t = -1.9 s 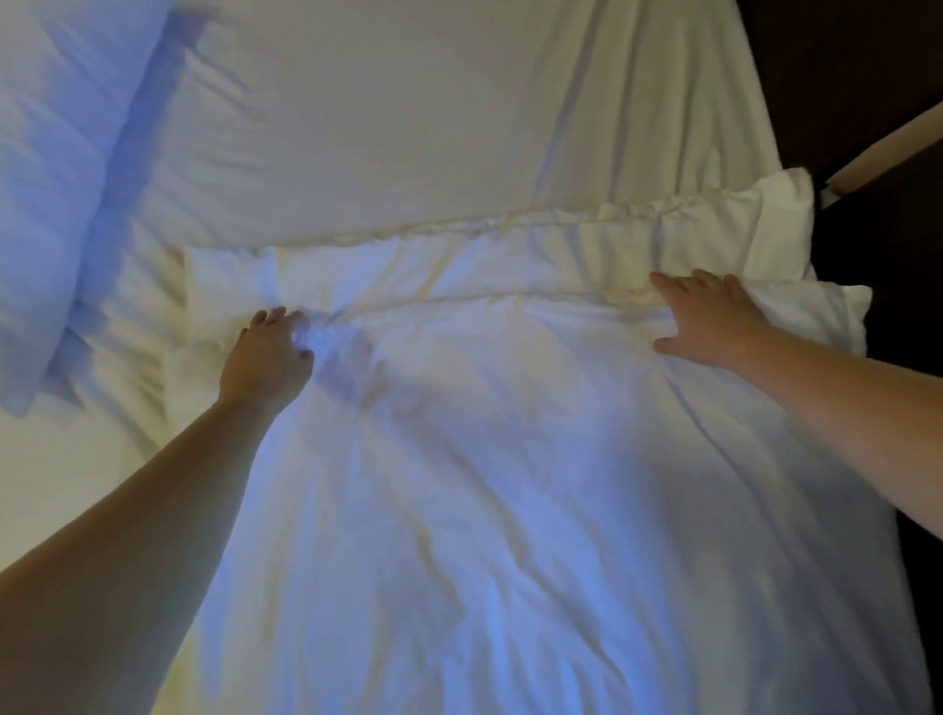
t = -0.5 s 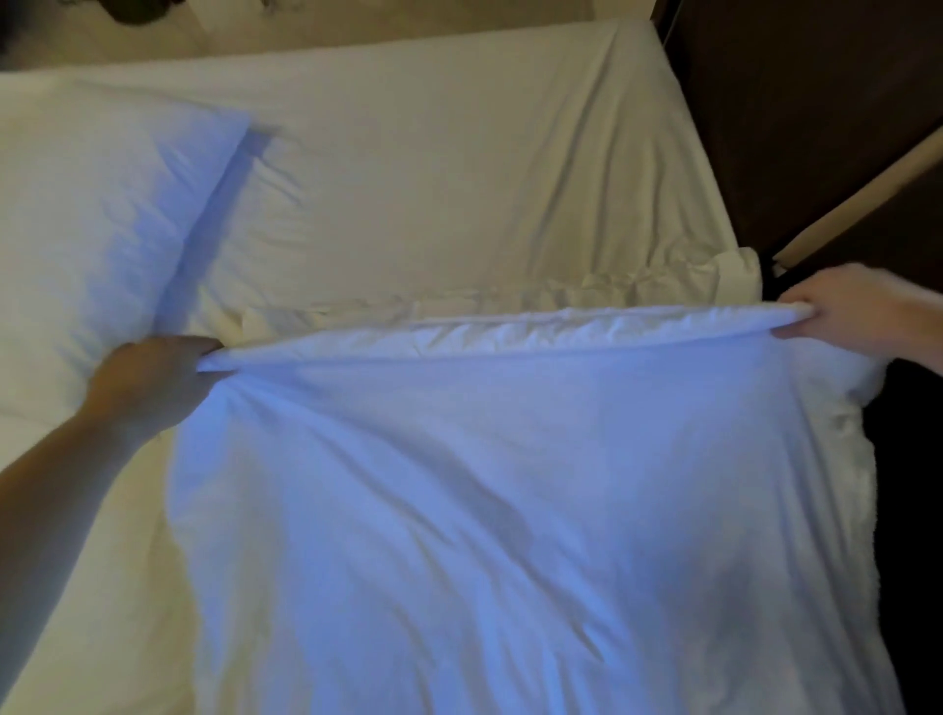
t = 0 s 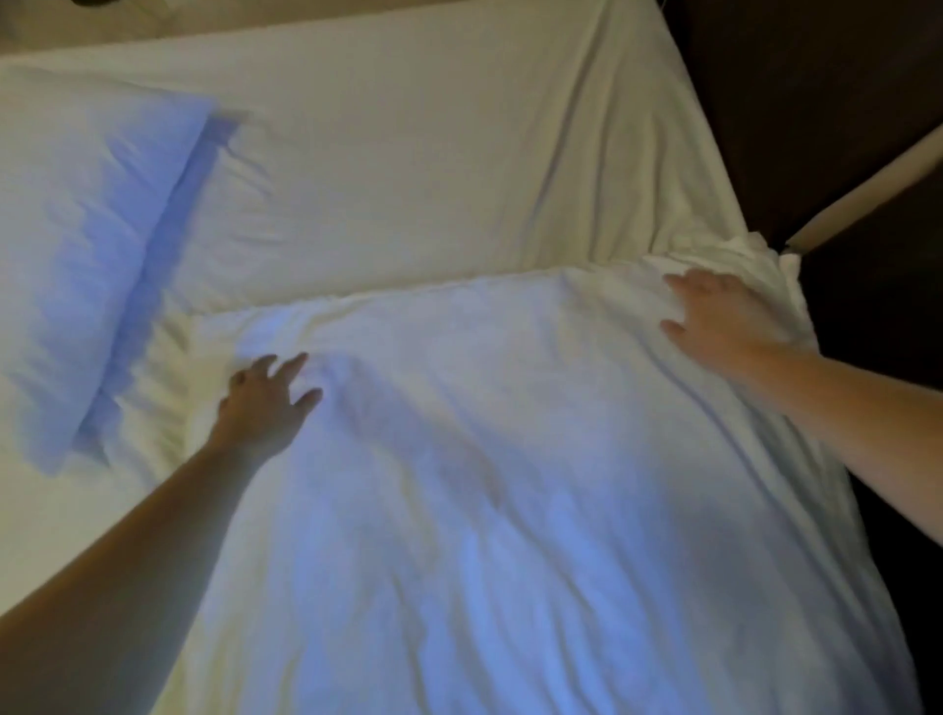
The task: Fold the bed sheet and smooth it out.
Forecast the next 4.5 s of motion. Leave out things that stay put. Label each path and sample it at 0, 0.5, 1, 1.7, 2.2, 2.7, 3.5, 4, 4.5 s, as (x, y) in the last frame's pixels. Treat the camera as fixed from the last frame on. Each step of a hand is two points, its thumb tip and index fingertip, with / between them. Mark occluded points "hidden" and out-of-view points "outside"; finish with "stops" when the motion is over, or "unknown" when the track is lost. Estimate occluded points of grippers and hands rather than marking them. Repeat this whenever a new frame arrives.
white folded bed sheet: (508, 494) (508, 494) (508, 494) (545, 466) (596, 465) (620, 433) (528, 538) (348, 555) (355, 544)
left hand: (312, 395)/(293, 362) (375, 441)/(353, 406) (514, 501)/(499, 454) (797, 502)/(767, 457) outside/(816, 453) (820, 464)/(794, 422) (459, 489)/(458, 440) (147, 522)/(152, 488) (173, 417)/(215, 422)
right hand: (664, 322)/(674, 281) (717, 390)/(730, 358) (805, 586)/(825, 546) (847, 677)/(902, 647) outside/(909, 672) outside outside outside outside

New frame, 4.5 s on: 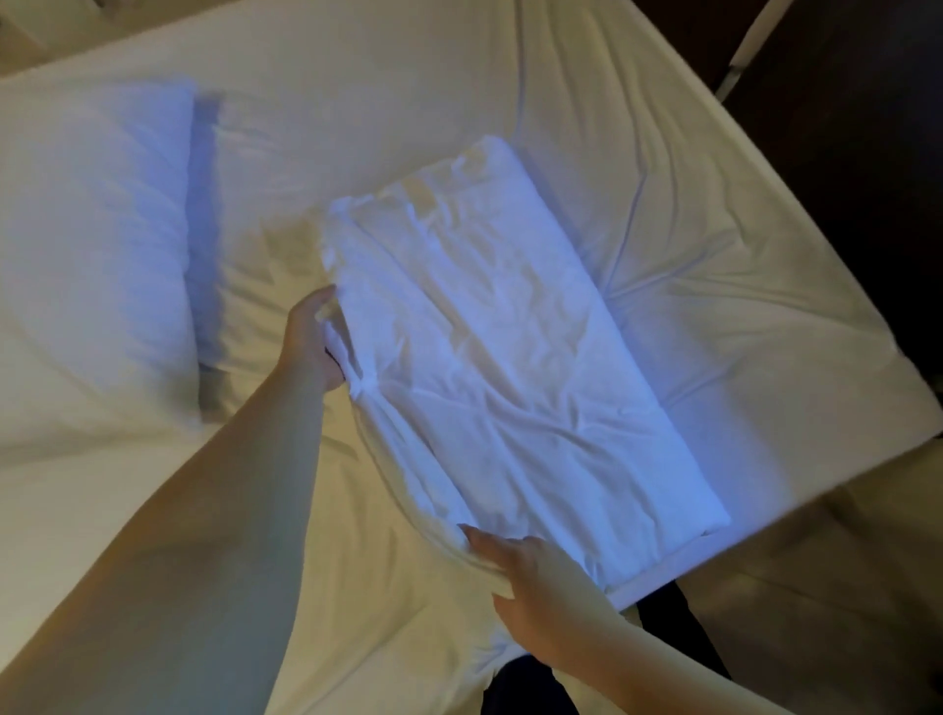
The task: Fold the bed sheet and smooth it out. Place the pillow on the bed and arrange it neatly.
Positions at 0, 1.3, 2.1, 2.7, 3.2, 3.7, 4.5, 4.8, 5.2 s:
white folded bed sheet: (508, 376) (420, 415) stops
white pillow: (81, 265) (81, 265) (81, 265) (81, 265) (81, 265) (81, 265) (102, 255) (100, 251) (56, 313)
left hand: (344, 294)/(371, 298) (348, 478)/(323, 449) (366, 688)/(317, 615) outside/(137, 659) outside outside outside outside outside
right hand: (504, 581)/(461, 518) (469, 650)/(449, 578) (611, 667)/(580, 555) (494, 639)/(484, 500) (68, 680)/(117, 542) (18, 512)/(64, 419) (27, 379)/(89, 303) (56, 368)/(107, 299) (7, 399)/(68, 326)

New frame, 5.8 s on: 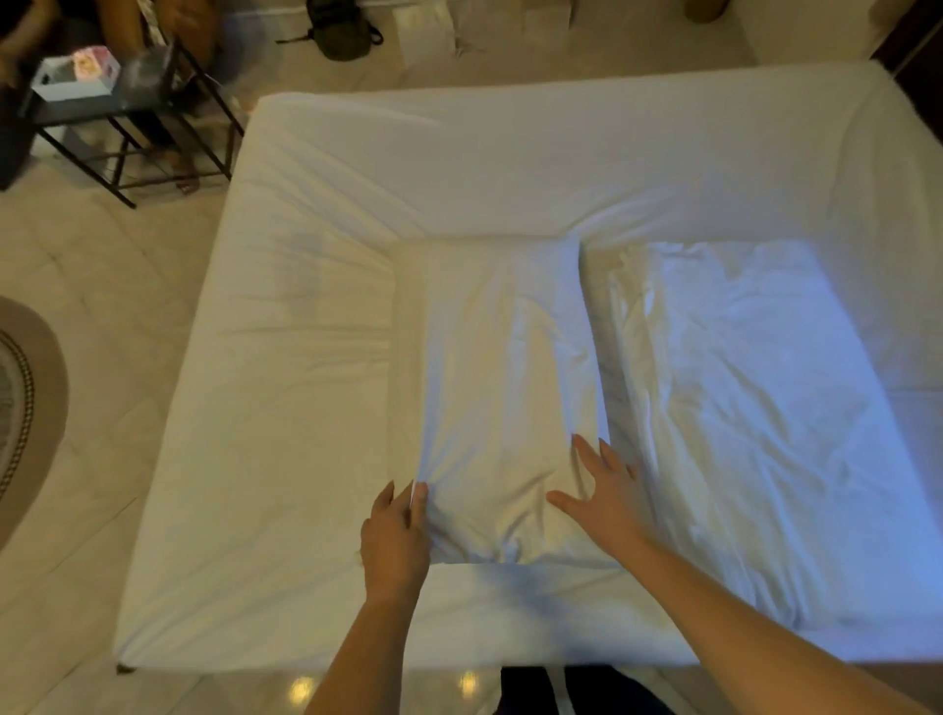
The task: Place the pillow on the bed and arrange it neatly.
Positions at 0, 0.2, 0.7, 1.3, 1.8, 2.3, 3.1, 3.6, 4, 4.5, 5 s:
white pillow: (498, 391) (505, 429) (501, 420) (490, 405) (496, 402) (618, 385) outside outside outside outside outside
left hand: (418, 488)/(420, 486) (432, 554)/(438, 545) (433, 461)/(404, 440) (459, 394)/(403, 372) (477, 385)/(420, 356) (609, 342)/(494, 278) outside outside outside outside outside/(921, 313)
right hand: (547, 490)/(579, 436) (565, 543)/(588, 486) (561, 448)/(586, 407) (538, 381)/(572, 352) (517, 380)/(557, 337) (672, 337)/(725, 267) outside outside outside outside outside

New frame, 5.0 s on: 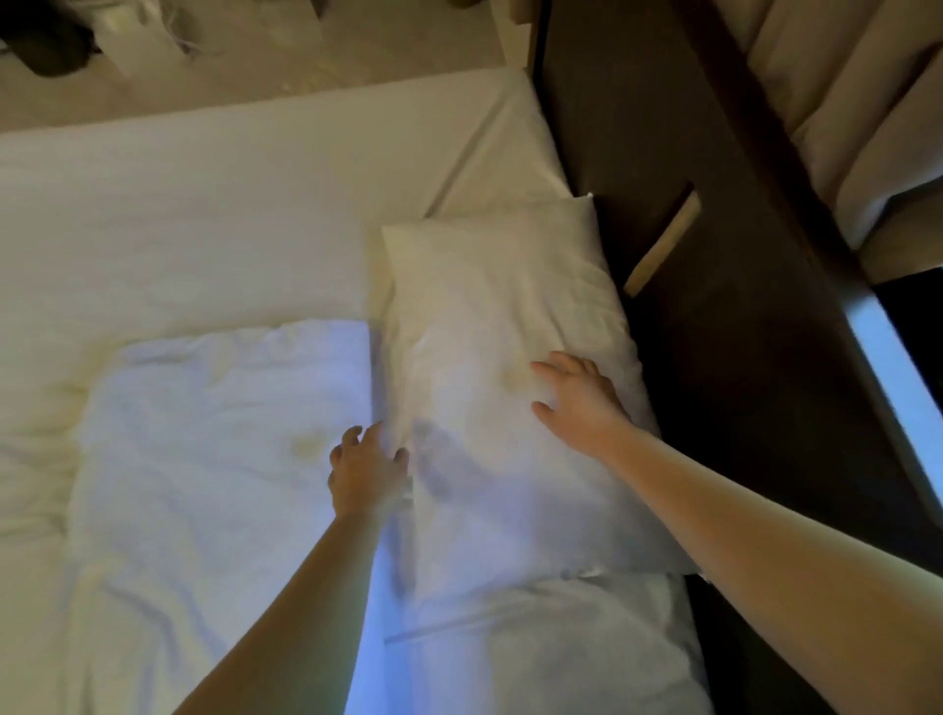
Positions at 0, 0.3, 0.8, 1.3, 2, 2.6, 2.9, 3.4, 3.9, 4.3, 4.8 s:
white folded bed sheet: (221, 509) (221, 509) (221, 509) (221, 509) (234, 510) (230, 525) (336, 489) (441, 427) (440, 438) (439, 447) (441, 428)
white pillow: (508, 391) (508, 391) (504, 389) (537, 388) (659, 365) stops
left hand: (402, 448)/(380, 423) (373, 511)/(339, 472) (367, 527)/(332, 481) (375, 528)/(330, 481) (374, 537)/(326, 491) (326, 521)/(304, 474) (393, 384)/(369, 336) (559, 453)/(520, 408) (609, 592)/(561, 493) (556, 576)/(572, 525) (551, 450)/(529, 416)
right hand: (536, 401)/(537, 359) (418, 442)/(404, 411) (393, 456)/(423, 451) (426, 422)/(480, 383) (578, 414)/(611, 338) (601, 419)/(599, 339) stops

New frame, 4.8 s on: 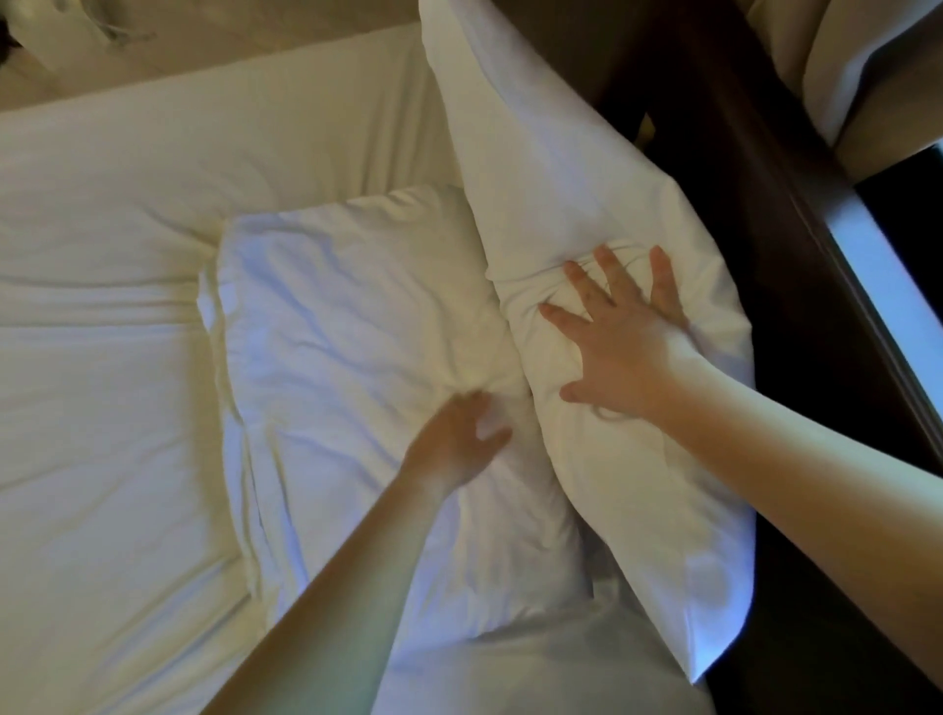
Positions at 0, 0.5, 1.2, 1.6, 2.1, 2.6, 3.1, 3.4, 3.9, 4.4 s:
white folded bed sheet: (383, 413) (343, 361) (356, 359) (394, 423) (261, 416) stops
white pillow: (611, 324) (619, 313) (616, 314) (610, 326) (521, 384) (477, 384) (490, 378) (457, 400) (431, 408) (431, 408)
left hand: (507, 427)/(484, 391) (480, 255)/(443, 256) (475, 271)/(455, 253) (437, 342)/(409, 318) (476, 293)/(407, 282) (379, 404)/(332, 381) (369, 357)/(383, 361) (294, 384)/(301, 363) (342, 421)/(324, 380) (369, 321)/(357, 285)
right hand: (554, 380)/(545, 290) (556, 366)/(546, 282) (552, 361)/(542, 278) (541, 373)/(529, 288) (569, 336)/(580, 274) (559, 383)/(610, 335) (584, 375)/(589, 367) (579, 394)/(571, 372) (501, 385)/(517, 345) (423, 293)/(424, 255)

